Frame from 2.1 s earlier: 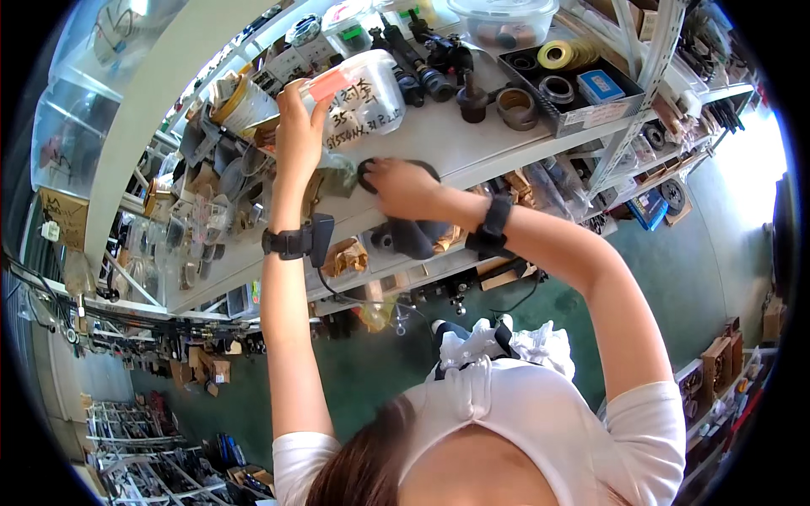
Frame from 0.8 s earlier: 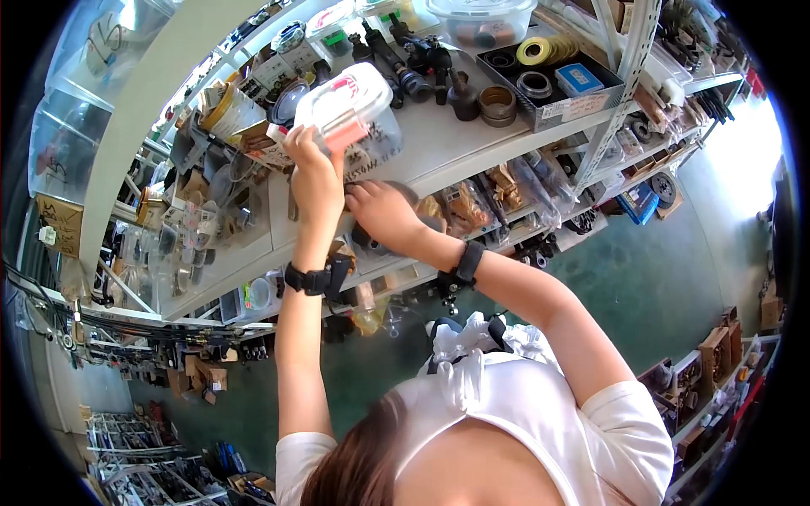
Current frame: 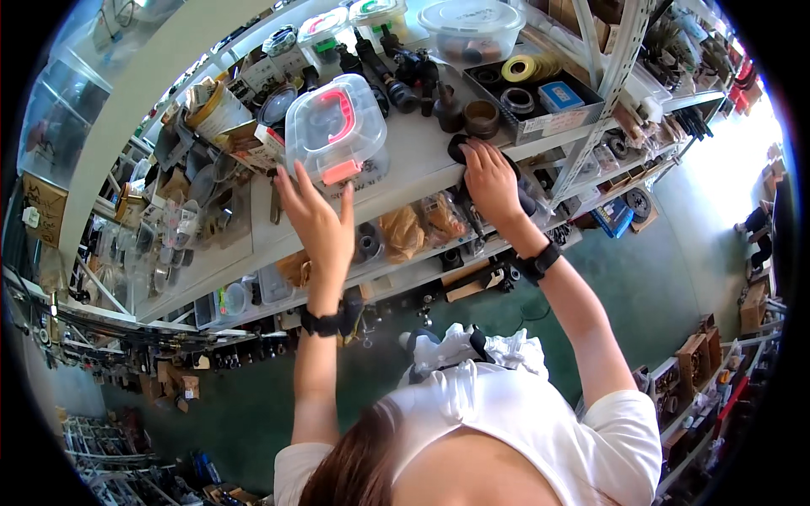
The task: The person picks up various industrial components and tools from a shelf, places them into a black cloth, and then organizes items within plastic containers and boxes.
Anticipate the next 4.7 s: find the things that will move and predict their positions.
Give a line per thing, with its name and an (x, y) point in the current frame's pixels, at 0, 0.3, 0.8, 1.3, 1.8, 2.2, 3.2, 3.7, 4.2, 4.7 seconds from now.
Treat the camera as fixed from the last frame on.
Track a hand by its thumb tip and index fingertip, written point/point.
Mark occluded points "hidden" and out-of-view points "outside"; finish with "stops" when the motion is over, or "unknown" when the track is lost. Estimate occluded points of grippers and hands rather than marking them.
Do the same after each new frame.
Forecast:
black cloth: (487, 175) (452, 183) (410, 212) (453, 228) (515, 253) (585, 239) (595, 203) (533, 139) (531, 169) (517, 157)
metal tray of bearings and blue boxes: (533, 95) (533, 95) (533, 95) (533, 95) (533, 95) (533, 95) (533, 86) (535, 69) (537, 66) (535, 76)
left hand: (345, 188)/(297, 163) (443, 255)/(421, 223) (423, 259)/(407, 244) (427, 263)/(423, 253) (513, 245)/(513, 231) (578, 272)/(578, 253) (526, 112)/(499, 99) (522, 91)/(486, 78) (525, 90)/(489, 79) (529, 106)/(499, 93)
right hand: (470, 166)/(467, 149) (442, 184)/(435, 166) (431, 197)/(412, 175) (486, 217)/(475, 191) (514, 295)/(511, 290) (563, 246)/(559, 235) (581, 223)/(583, 186) (505, 138)/(500, 125) (512, 176)/(507, 147) (509, 115)/(506, 104)

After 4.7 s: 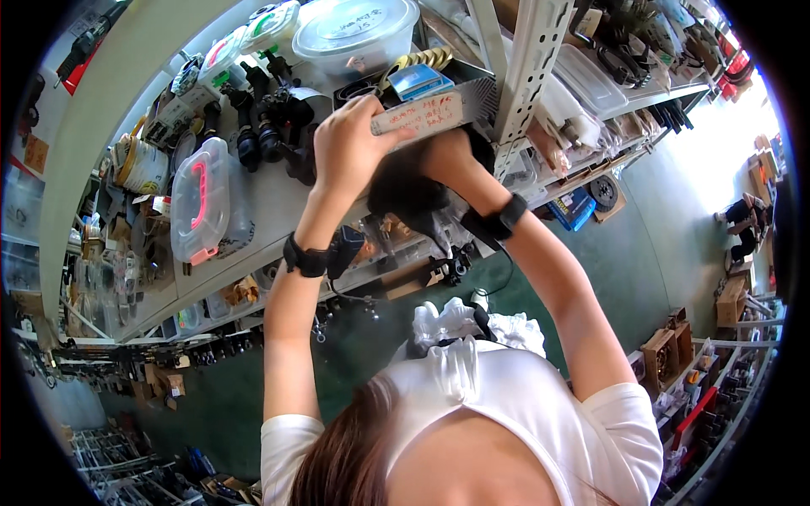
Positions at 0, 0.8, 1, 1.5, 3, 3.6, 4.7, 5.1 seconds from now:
black cloth: (415, 183) (426, 228) (441, 223) (422, 233) (386, 236) (361, 194) (362, 173) (351, 139)
brown metal ring sleeve: (337, 168) (337, 168) (337, 168) (334, 167) hidden (252, 217) stops
rusty ball joint: (308, 154) (308, 154) (308, 154) hidden (265, 171) (252, 176) stops
left hand: (413, 135)/(374, 125) (366, 175)/(336, 135) (359, 181)/(337, 140) (350, 186)/(334, 156) (283, 210)/(282, 181) (321, 218)/(308, 178) (371, 250)/(369, 228) (355, 198)/(347, 178)
right hand: (406, 136)/(404, 122) (426, 234)/(418, 210) (429, 232)/(421, 209) (411, 242)/(400, 220) (367, 258)/(363, 244) (327, 190)/(319, 184) (343, 188)/(344, 179) (328, 138)/(331, 132)

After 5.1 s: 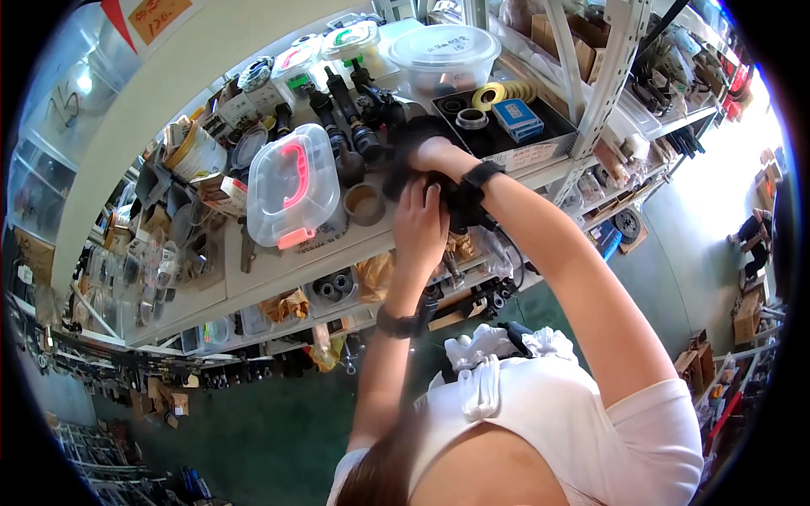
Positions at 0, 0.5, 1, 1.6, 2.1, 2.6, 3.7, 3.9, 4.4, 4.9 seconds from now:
black cloth: (424, 158) (436, 168) (432, 171) (442, 206) (446, 218) (424, 204) (415, 197) (418, 201) (429, 203) (444, 219)
left hand: (441, 208)/(436, 187) (457, 224)/(441, 189) (451, 225)/(440, 193) (455, 286)/(458, 257) (442, 289)/(445, 265) (444, 278)/(445, 249) (438, 250)/(424, 216) (435, 259)/(429, 229) (448, 261)/(418, 230) (472, 291)/(447, 259)
right hand: (403, 154)/(404, 150) (410, 166)/(415, 162) (416, 168)/(414, 157) (426, 211)/(416, 196) (425, 228)/(421, 211) (408, 209)/(407, 193) (379, 195)/(378, 188) (407, 213)/(405, 211) (393, 226)/(394, 219) (416, 249)/(416, 231)

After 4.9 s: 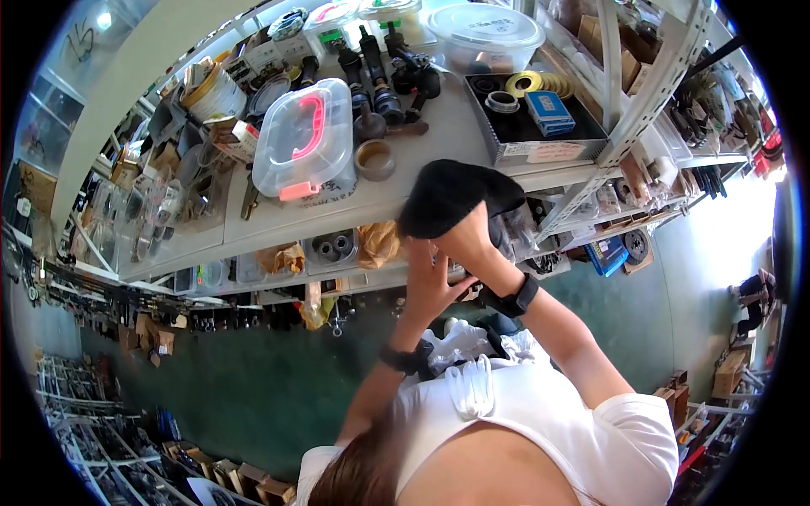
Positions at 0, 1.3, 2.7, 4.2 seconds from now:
black cloth: (453, 197) (435, 210) (588, 272) (705, 216)
left hand: (469, 276)/(449, 238) (430, 266)/(420, 233) (553, 300)/(551, 279) (652, 195)/(651, 173)
right hand: (420, 222)/(423, 204) (413, 233)/(413, 209) (567, 286)/(579, 260) (687, 234)/(694, 208)

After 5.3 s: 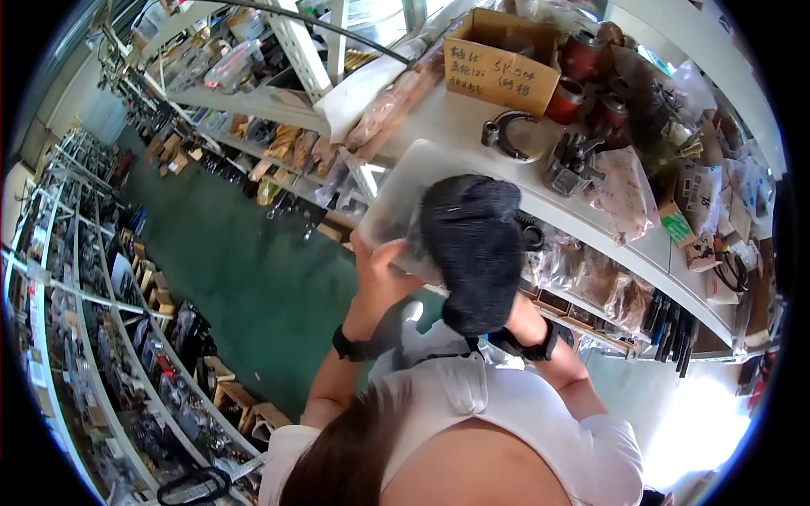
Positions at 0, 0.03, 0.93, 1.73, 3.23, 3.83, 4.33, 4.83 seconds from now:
black cloth: (472, 247) (461, 249) (454, 251) (544, 215) (436, 152) (446, 168) (451, 156) (469, 155)
clear rectangular lidded container: (415, 209) (412, 209) (417, 258) (421, 258) (300, 201) (298, 180) (300, 184) (296, 187)
left hand: (424, 256)/(392, 240) (429, 265)/(398, 245) (434, 303)/(393, 241) (431, 307)/(352, 276) (322, 253)/(243, 242) (313, 230)/(248, 212) (300, 223)/(247, 210) (292, 225)/(239, 220)
right hand: (452, 300)/(452, 258) (444, 303)/(442, 261) (445, 299)/(445, 238) (523, 270)/(549, 213) (408, 159)/(416, 142) (427, 169)/(426, 151) (441, 128)/(442, 127) (467, 154)/(472, 149)

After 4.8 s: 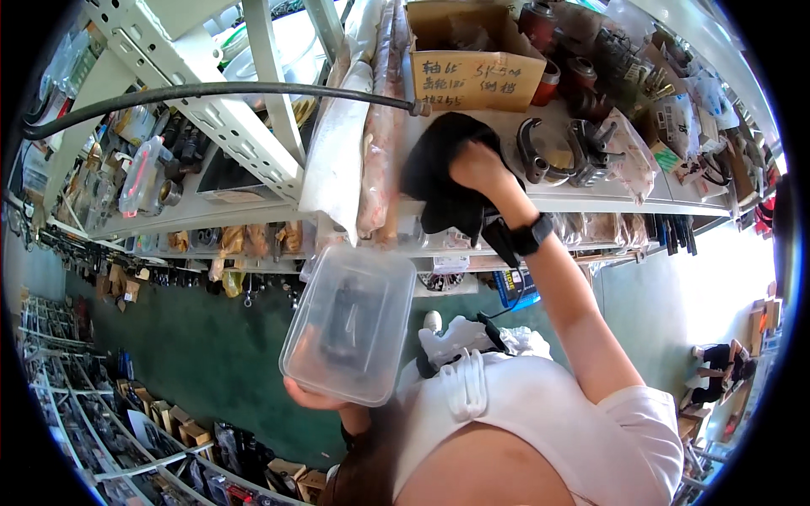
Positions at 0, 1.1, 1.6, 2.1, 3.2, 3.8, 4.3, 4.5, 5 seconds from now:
black cloth: (453, 167) (521, 222) (518, 222) (550, 222) (559, 221) (507, 206) (507, 204) (495, 201) (485, 182)
clear rectangular lidded container: (349, 324) (444, 160) (451, 133) stops
round clear tub with metal shift fork: (545, 152) (545, 152) (545, 152) (545, 152) (548, 162) (459, 150) (451, 135) (437, 123) (434, 120)
left hand: (342, 348)/(284, 378) (453, 199)/(367, 181) (448, 183)/(372, 174) (532, 185)/(482, 127) (531, 202)/(530, 168) (448, 195)/(443, 156) (451, 168)/(438, 135) (445, 157)/(425, 122) (444, 204)/(416, 174)
right hand: (451, 167)/(451, 159) (501, 234)/(494, 227) (494, 235)/(491, 221) (532, 226)/(533, 207) (540, 223)/(539, 208) (484, 220)/(488, 206) (485, 214)/(491, 206) (480, 212)/(479, 194) (471, 160)/(471, 160)

